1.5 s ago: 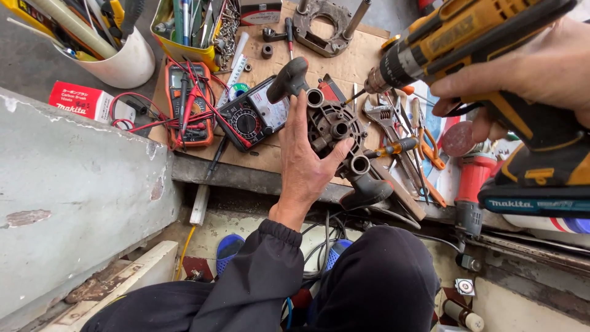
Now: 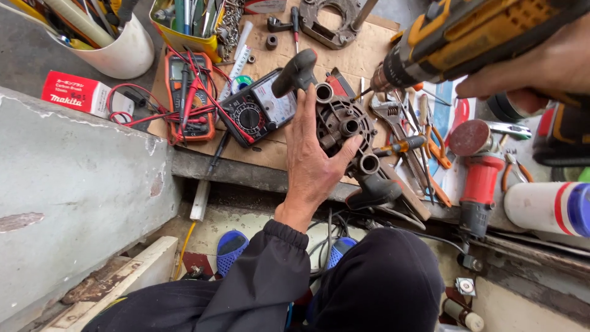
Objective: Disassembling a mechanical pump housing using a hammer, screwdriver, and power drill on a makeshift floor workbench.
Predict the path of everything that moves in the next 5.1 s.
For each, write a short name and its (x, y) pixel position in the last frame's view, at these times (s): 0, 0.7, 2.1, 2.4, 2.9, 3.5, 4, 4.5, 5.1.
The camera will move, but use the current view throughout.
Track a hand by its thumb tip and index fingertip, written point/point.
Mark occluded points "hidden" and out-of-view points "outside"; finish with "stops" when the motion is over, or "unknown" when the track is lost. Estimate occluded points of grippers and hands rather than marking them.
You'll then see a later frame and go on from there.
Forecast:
yellow and black cordless drill: (493, 37) (486, 41) (497, 44) (499, 43) (498, 38) (500, 39) (500, 40) (533, 50) (538, 97)
right hand: (470, 94)/(453, 79) (465, 95)/(461, 68) (468, 105)/(466, 88) (467, 106)/(462, 85) (462, 106)/(465, 87) (469, 107)/(466, 81) (462, 109)/(466, 90) (492, 119)/(481, 104) (474, 164)/(478, 155)

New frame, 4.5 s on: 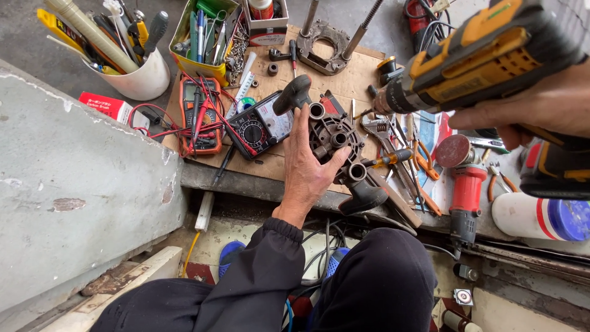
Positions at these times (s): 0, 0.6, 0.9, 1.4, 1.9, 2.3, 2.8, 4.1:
yellow and black cordless drill: (489, 66) (496, 103) (495, 106) (495, 107) (487, 95) (486, 93) (488, 91) (493, 94)
right hand: (462, 123)/(453, 112) (450, 162)/(454, 155) (449, 162)/(453, 156) (448, 162)/(452, 155) (457, 154)/(453, 138) (462, 152)/(456, 135) (461, 155)/(457, 137) (465, 151)/(458, 130)

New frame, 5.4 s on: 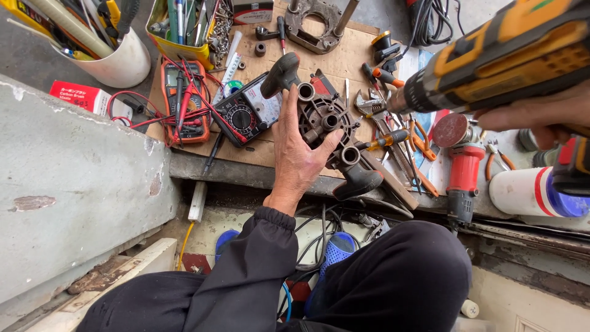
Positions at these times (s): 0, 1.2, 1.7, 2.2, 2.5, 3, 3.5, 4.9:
yellow and black cordless drill: (516, 63) (490, 203) (460, 190) (451, 184) (444, 172) (425, 130) stops
left hand: (339, 137)/(295, 89) (314, 171)/(312, 160) (316, 170)/(307, 165) (316, 171)/(313, 162) (317, 169)/(314, 161) stops
right hand: (490, 122)/(476, 96) (437, 253)/(438, 213) (415, 237)/(419, 216) (409, 229)/(411, 223) (411, 225)/(408, 194) (400, 199)/(387, 168) (398, 198)/(386, 167) (401, 203)/(387, 170)

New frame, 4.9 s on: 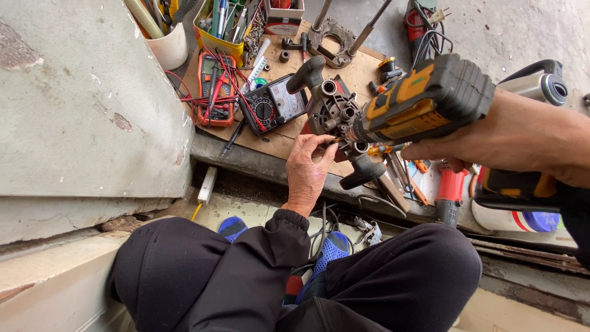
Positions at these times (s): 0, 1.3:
yellow and black cordless drill: (433, 109) (421, 85)
left hand: (336, 149)/(334, 142) (318, 128)/(318, 115)
right hand: (413, 160)/(401, 140) (390, 132)/(390, 118)

